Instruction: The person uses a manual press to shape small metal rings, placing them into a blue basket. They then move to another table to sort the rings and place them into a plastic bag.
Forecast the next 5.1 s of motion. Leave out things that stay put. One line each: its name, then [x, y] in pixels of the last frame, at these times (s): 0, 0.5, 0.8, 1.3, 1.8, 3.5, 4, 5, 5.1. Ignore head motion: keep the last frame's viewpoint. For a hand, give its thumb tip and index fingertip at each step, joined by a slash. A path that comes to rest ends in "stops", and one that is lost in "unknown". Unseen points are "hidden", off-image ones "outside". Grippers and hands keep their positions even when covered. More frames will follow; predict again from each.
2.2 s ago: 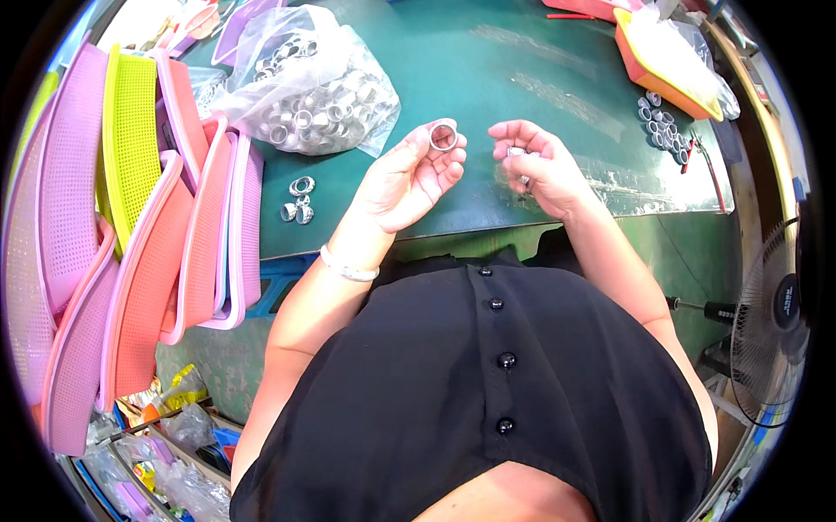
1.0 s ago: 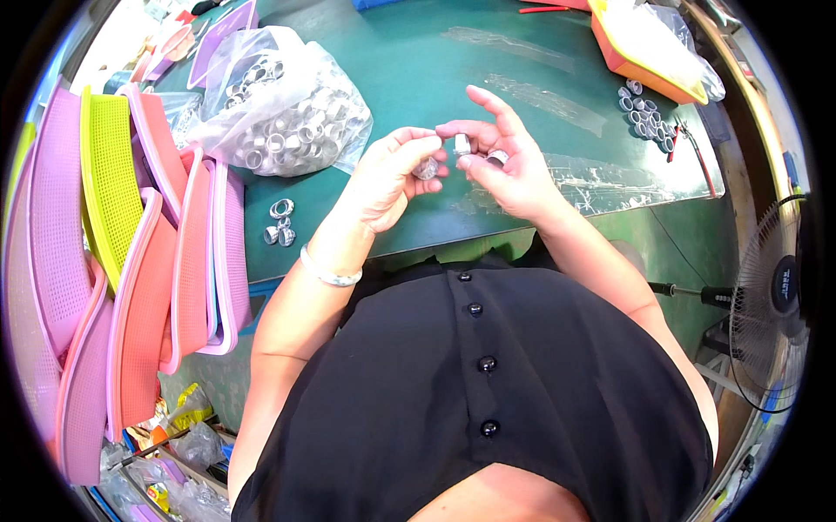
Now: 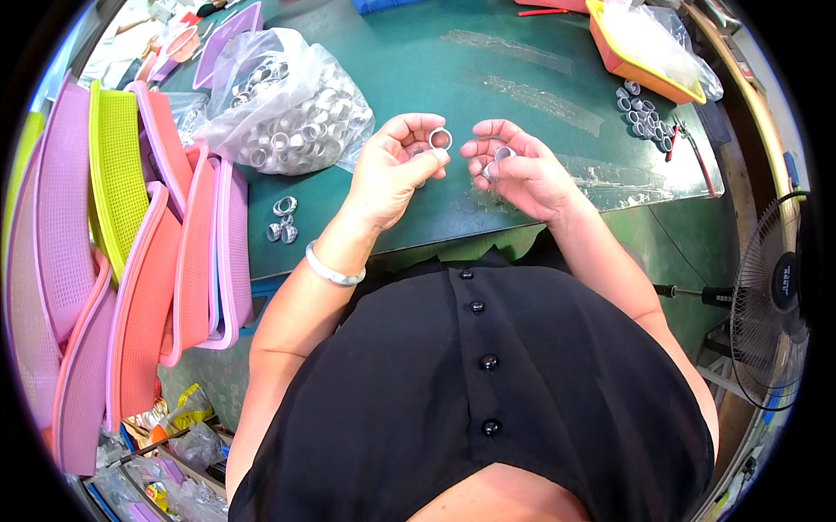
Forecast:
silver metal ring: [424, 169] [421, 171] [426, 151] [421, 162] [428, 161] [434, 174] [442, 174] [417, 152] [409, 155]
silver metal ring: [440, 138] [459, 143] [469, 145] [441, 127] [448, 135] [438, 150] [447, 156] [422, 140] [415, 143]
silver metal ring: [503, 155] [490, 153] [488, 151] [486, 148] [493, 147] [483, 142] [455, 128] [448, 136] [442, 138]
left hand: [444, 154]/[441, 122] [431, 147]/[433, 130] [470, 158]/[462, 136] [429, 126]/[442, 117] [426, 131]/[450, 118] [430, 122]/[458, 138] [436, 122]/[470, 133] [458, 147]/[448, 127] [452, 148]/[441, 129]
right hand: [494, 166]/[477, 129] [472, 167]/[466, 109] [457, 160]/[454, 87] [458, 152]/[457, 100] [461, 146]/[458, 126] [477, 155]/[486, 71] [471, 152]/[483, 72] [464, 145]/[468, 85] [458, 146]/[460, 86]

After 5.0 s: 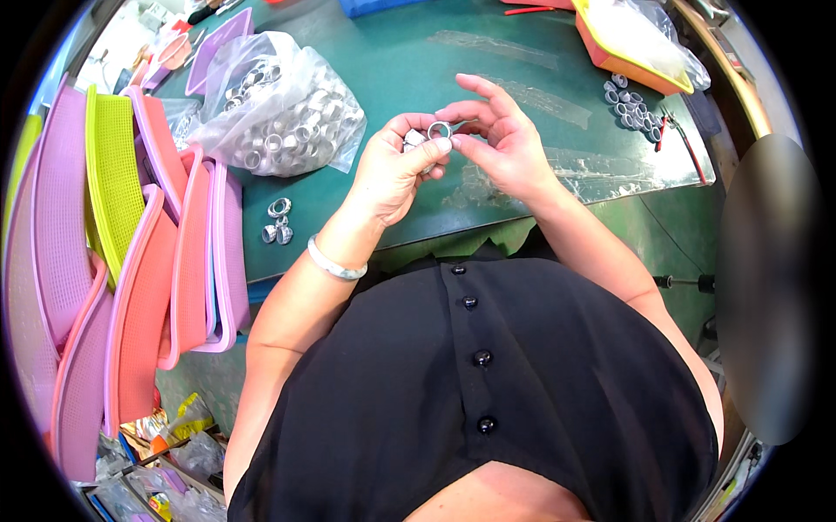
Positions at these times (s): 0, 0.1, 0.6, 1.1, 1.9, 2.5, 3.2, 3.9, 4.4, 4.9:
silver metal ring: [409, 149] [402, 152] [369, 171] [376, 182] [373, 182] [360, 193] [381, 192] [395, 178] [398, 180] [396, 192]
silver metal ring: [414, 137] [407, 140] [373, 159] hidden hidden hidden hidden hidden hidden hidden
silver metal ring: [439, 132] [433, 134] [396, 145] [395, 147] [389, 147] [375, 161] [400, 167] [407, 159] [408, 163] [390, 178]
silver metal ring: hidden hidden [411, 176] [411, 176] [411, 176] [408, 165] [418, 159] [421, 143] [441, 134] hidden
left hand: [449, 142]/[439, 124] [444, 144]/[432, 126] [400, 157]/[395, 129] [381, 154]/[387, 139] [372, 154]/[381, 141] [362, 168]/[369, 154] [390, 163]/[404, 149] [400, 151]/[414, 136] [405, 155]/[414, 144] [388, 159]/[405, 153]
right hand: [455, 140]/[457, 81] [449, 141]/[450, 83] [414, 153]/[404, 106] [414, 148]/[399, 103] [406, 156]/[393, 103] [423, 173]/[401, 124] [441, 162]/[405, 104] [439, 149]/[418, 88] [443, 138]/[437, 103] [621, 99]/[623, 82]

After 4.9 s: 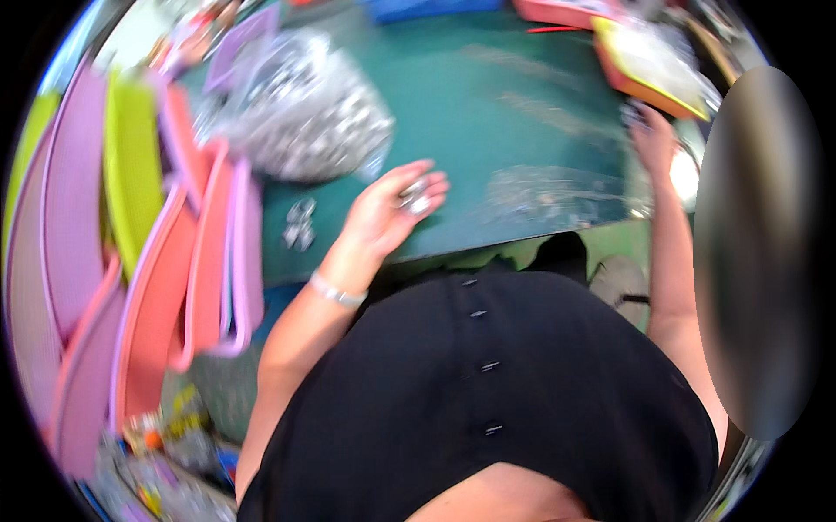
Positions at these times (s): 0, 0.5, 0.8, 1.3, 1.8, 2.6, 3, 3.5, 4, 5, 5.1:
small cluster of metal rings: [635, 117] [635, 117] [635, 117] [635, 117] [610, 120] [609, 128] [591, 107] [585, 104] [582, 110] [582, 119] [582, 119]
silver metal ring: [418, 204] [370, 195] hidden hidden hidden hidden hidden hidden hidden hidden hidden
silver metal ring: [413, 189] [367, 177] hidden hidden hidden hidden hidden hidden hidden hidden hidden
left hand: [412, 171]/[427, 165] [357, 164]/[374, 157] [236, 70]/[234, 60] [372, 58]/[368, 36] [520, 136]/[512, 110] [583, 151]/[592, 119] [567, 142]/[568, 113] [574, 140]/[564, 122] [576, 146]/[573, 123] outside [481, 21]/[467, 10]
right hand: [635, 120]/[636, 103] [634, 128]/[653, 107] [628, 132]/[642, 114] [624, 155]/[641, 118] [578, 128]/[586, 105] [592, 164]/[598, 119] [585, 140]/[583, 116] [582, 127]/[576, 113] [583, 137]/[572, 119] [526, 20]/[517, 19] [583, 81]/[576, 71]

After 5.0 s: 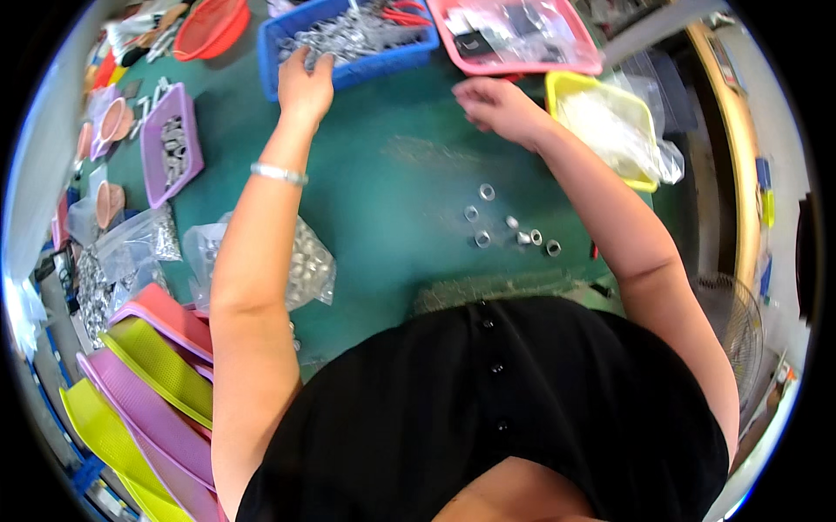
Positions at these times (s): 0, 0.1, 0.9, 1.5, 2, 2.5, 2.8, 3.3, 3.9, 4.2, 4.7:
clear plastic bag: [281, 264] [281, 264] [281, 264] [281, 264] [281, 264] [281, 264] [281, 264] [254, 259] [291, 244] [287, 224] [335, 192]
large batch of metal rings: [294, 266] [294, 266] [294, 266] [294, 266] [294, 266] [294, 266] [294, 266] [255, 260] [296, 250] [296, 235] [327, 195]
small cluster of metal rings: [507, 227] [507, 227] [499, 231] [467, 218] [436, 184] hidden hidden hidden hidden hidden hidden
left hand: [324, 55]/[306, 48] [408, 126]/[393, 103] [486, 233]/[486, 223] [458, 199]/[468, 202] [421, 157]/[438, 159] [348, 127]/[339, 118] [277, 299]/[275, 294] [238, 290]/[238, 290] [239, 264]/[241, 273] [216, 220]/[224, 221] [372, 146]/[364, 144]
right hand: [463, 111]/[455, 98] [519, 181]/[516, 157] [506, 236]/[498, 221] [498, 241]/[484, 227] [467, 218]/[456, 191] [497, 231]/[502, 226] [454, 222]/[457, 209] [311, 281]/[257, 253] [327, 218]/[333, 213] [349, 205]/[357, 205] [422, 188]/[423, 190]

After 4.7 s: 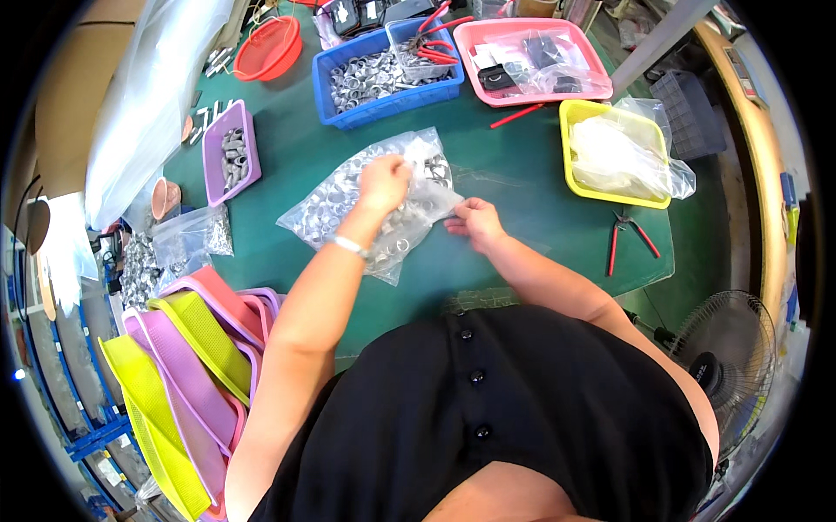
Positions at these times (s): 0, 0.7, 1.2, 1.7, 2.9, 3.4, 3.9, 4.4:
clear plastic bag: [376, 206] [374, 202] [386, 194] [420, 193] [409, 201] stops
large batch of metal rings: [370, 209] [371, 206] [378, 200] [421, 193] [413, 200] stops
left hand: [408, 168]/[402, 166] [292, 224]/[297, 226] [289, 203]/[293, 209] [380, 115]/[371, 136] [350, 255]/[352, 251] [359, 259]/[354, 252] [343, 235]/[337, 227] [346, 253]/[342, 246]
right hand: [453, 207]/[453, 209] [429, 211]/[436, 208] [470, 199]/[465, 211] [489, 198]/[483, 205] [489, 72]/[493, 76] [496, 80]/[496, 79] [458, 79]/[449, 78] [448, 99]/[444, 90]

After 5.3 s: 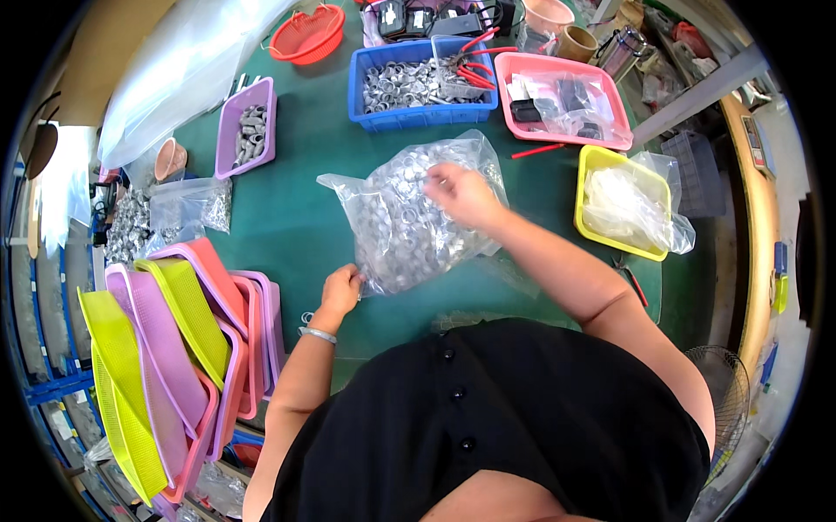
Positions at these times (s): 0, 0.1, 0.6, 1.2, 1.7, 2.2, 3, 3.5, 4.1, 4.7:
clear plastic bag: [418, 215] [420, 211] [430, 199] [475, 175] [475, 180] [458, 175] [436, 110] [400, 161] [335, 124] [307, 123]
large batch of metal rings: [421, 218] [427, 211] [444, 210] [513, 198] [491, 216] [472, 213] [476, 230] [460, 214] stops
silver metal ring: hidden hidden hidden hidden hidden hidden hidden hidden [319, 346] [358, 326]
left hand: [362, 277]/[356, 278] [360, 274]/[357, 279] [352, 225]/[348, 236] [415, 174]/[408, 189] [408, 122]/[403, 137] [408, 115]/[401, 130] [410, 189]/[420, 192] [355, 252]/[353, 242] [362, 335]/[347, 323] [367, 324]/[354, 322]
right hand: [423, 191]/[428, 175] [385, 239]/[390, 194] [387, 229]/[398, 177] [416, 216]/[423, 177] [473, 162]/[475, 90] [469, 84]/[471, 82] [470, 1]/[479, 3] outside [407, 13]/[410, 17] [371, 22]/[376, 26]

